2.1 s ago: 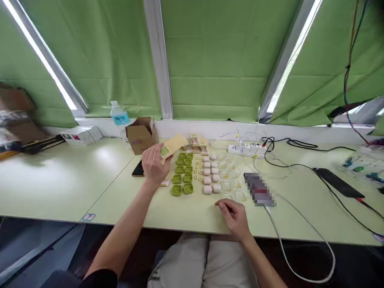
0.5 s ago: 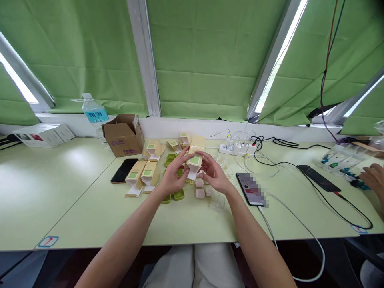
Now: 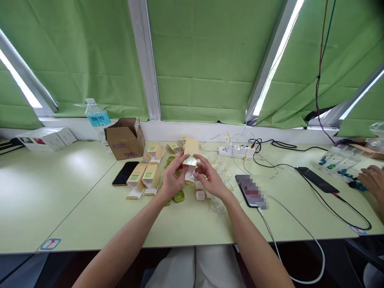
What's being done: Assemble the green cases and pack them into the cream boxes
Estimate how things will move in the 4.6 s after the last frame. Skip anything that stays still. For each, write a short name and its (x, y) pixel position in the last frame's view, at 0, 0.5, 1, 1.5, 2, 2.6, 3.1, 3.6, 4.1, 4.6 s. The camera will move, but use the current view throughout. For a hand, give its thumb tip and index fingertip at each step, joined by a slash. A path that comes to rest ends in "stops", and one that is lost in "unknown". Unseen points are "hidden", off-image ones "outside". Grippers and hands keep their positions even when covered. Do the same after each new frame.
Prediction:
cream box with green label: (191, 154) (196, 159) (193, 156) (192, 155) (192, 155) (167, 167) (143, 203) (143, 198) stops
green case base: (166, 200) (166, 200) (166, 200) (166, 200) (166, 200) (166, 200) (166, 200) (166, 200) (168, 197) (193, 164)
left hand: (187, 166)/(190, 156) (195, 178)/(193, 155) (191, 168)/(187, 158) (192, 169)/(186, 163) (191, 168)/(186, 163) (172, 179)/(167, 163) (141, 210)/(144, 194) (135, 207)/(140, 191) (158, 203)/(166, 205) (194, 169)/(193, 167)
right hand: (194, 173)/(193, 155) (201, 166)/(200, 154) (195, 171)/(195, 157) (193, 172)/(194, 159) (195, 170)/(193, 159) (195, 173)/(191, 174) (202, 176)/(198, 178) (194, 185)/(192, 185) (194, 182)/(191, 184) (208, 162)/(210, 164)

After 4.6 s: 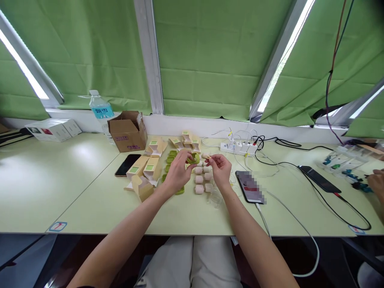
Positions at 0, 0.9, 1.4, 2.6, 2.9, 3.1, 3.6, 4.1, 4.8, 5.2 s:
green case base: (193, 158) (194, 161) (195, 164) stops
small gold ring fitting: (204, 157) (208, 160) (201, 163) (199, 165) (199, 166) (198, 164) hidden hidden (193, 160) hidden
left hand: (194, 163)/(193, 161) (195, 166)/(196, 154) (194, 166)/(195, 155) (199, 169)/(201, 160) (196, 167)/(200, 162) (195, 164)/(199, 161) (194, 164)/(198, 160) (194, 164)/(198, 160) (195, 162)/(193, 161) (195, 160)/(190, 163)
right hand: (209, 157)/(210, 159) (212, 158)/(210, 157) (204, 165)/(200, 161) (202, 167)/(196, 168) (203, 168)/(198, 168) (199, 170)/(196, 166) (200, 169)/(196, 162) (200, 169)/(195, 162) (199, 167)/(201, 156) (199, 168)/(199, 157)

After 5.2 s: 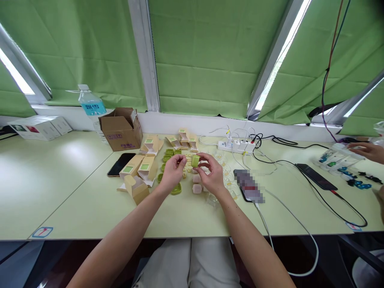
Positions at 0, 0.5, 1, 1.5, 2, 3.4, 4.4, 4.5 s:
pale pink insert: (197, 189) (197, 189) (197, 189) (197, 189) (197, 189) (196, 160) stops
left hand: (192, 159)/(187, 161) (190, 159)/(195, 162) (187, 159)/(190, 162) (187, 159)/(191, 161) (186, 157)/(190, 160) (188, 156)/(188, 152) (198, 169)/(197, 154) (195, 167)/(194, 152)
right hand: (196, 167)/(196, 156) (194, 168)/(192, 162) (195, 167)/(188, 163) (195, 167)/(187, 165) (194, 167)/(189, 162) (195, 160)/(197, 158) (196, 159)/(195, 160) (193, 160)/(192, 160)

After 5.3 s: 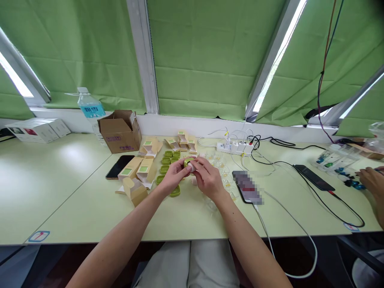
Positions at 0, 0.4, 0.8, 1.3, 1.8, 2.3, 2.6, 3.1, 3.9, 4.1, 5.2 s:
green case base: (187, 163) (188, 163) (188, 164) (189, 162) (179, 155) (180, 157) (182, 157) (182, 157) (189, 161) (189, 160) (195, 161)
pale pink insert: (191, 167) (191, 168) (191, 166) (193, 164) (185, 154) (186, 155) (186, 155) (187, 155) (195, 161) (196, 160) hidden
clear plastic case cover: (211, 205) (211, 205) (211, 205) (211, 205) (211, 205) (210, 202) (214, 185) (200, 158) (195, 163) (196, 162) (192, 169)
left hand: (193, 166)/(197, 159) (194, 164)/(194, 158) (195, 169)/(196, 158) (187, 166)/(194, 160) (186, 161)/(180, 150) (188, 162)/(180, 151) (188, 162)/(181, 151) (187, 163)/(181, 150) (189, 166)/(190, 151) (189, 166)/(189, 149) (190, 171)/(192, 150)
right hand: (195, 169)/(188, 161) (195, 170)/(188, 160) (194, 172)/(186, 161) (195, 169)/(194, 153) (218, 171)/(218, 167) (211, 205)/(215, 193) (215, 190)/(215, 175) (209, 151)/(207, 150) (199, 162)/(195, 154) (198, 162)/(195, 155) (195, 166)/(196, 154)

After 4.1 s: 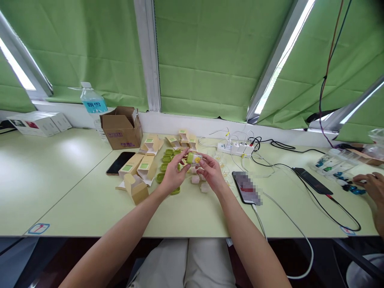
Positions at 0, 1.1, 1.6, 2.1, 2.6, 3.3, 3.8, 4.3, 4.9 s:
cream box with green label: (137, 190) (137, 190) (133, 184) (138, 180) (189, 158) (187, 162) (187, 162) (187, 160) (186, 164)
green case base: (190, 158) (196, 159) (200, 157) (201, 156) (214, 153) (192, 161) (191, 160) (187, 160) hidden
clear plastic case cover: (198, 160) (196, 167) (200, 165) (200, 163) (210, 150) hidden hidden hidden hidden
left hand: (190, 165)/(190, 148) (191, 170)/(194, 149) (149, 184)/(119, 175) (142, 188)/(128, 175) (185, 161)/(188, 155) (185, 170)/(185, 163) (186, 167)/(182, 160) (187, 165)/(181, 156) (179, 154)/(180, 147)
right hand: (199, 161)/(197, 154) (196, 164)/(197, 153) (196, 161)/(201, 152) (198, 159)/(203, 152) (208, 153)/(214, 149) (189, 167)/(191, 154) (191, 166)/(189, 153) (190, 165)/(190, 147) (190, 166)/(190, 157)

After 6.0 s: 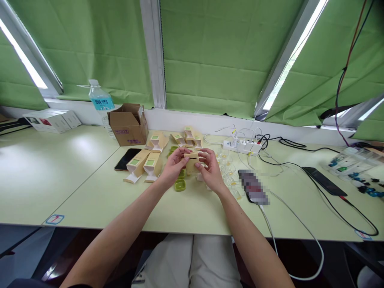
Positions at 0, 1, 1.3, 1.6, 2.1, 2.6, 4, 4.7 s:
cream box with green label: (192, 162) (194, 156) (175, 121) (165, 124) stops
cream box with green label: (178, 138) (178, 138) (178, 138) (178, 138) (178, 138) (178, 138) (179, 132) (199, 146)
left hand: (191, 156)/(188, 154) (193, 163)/(196, 153) (173, 127)/(173, 119) (168, 130)/(165, 123) (166, 129)/(161, 119) (172, 169)/(175, 168) (186, 138)/(182, 134) (194, 159)/(195, 146)
right hand: (195, 162)/(200, 151) (198, 162)/(200, 149) (201, 163)/(205, 149) (199, 165)/(197, 152) (199, 165)/(196, 156) (202, 165)/(201, 168) (202, 164)/(201, 169) (200, 162)/(199, 148)

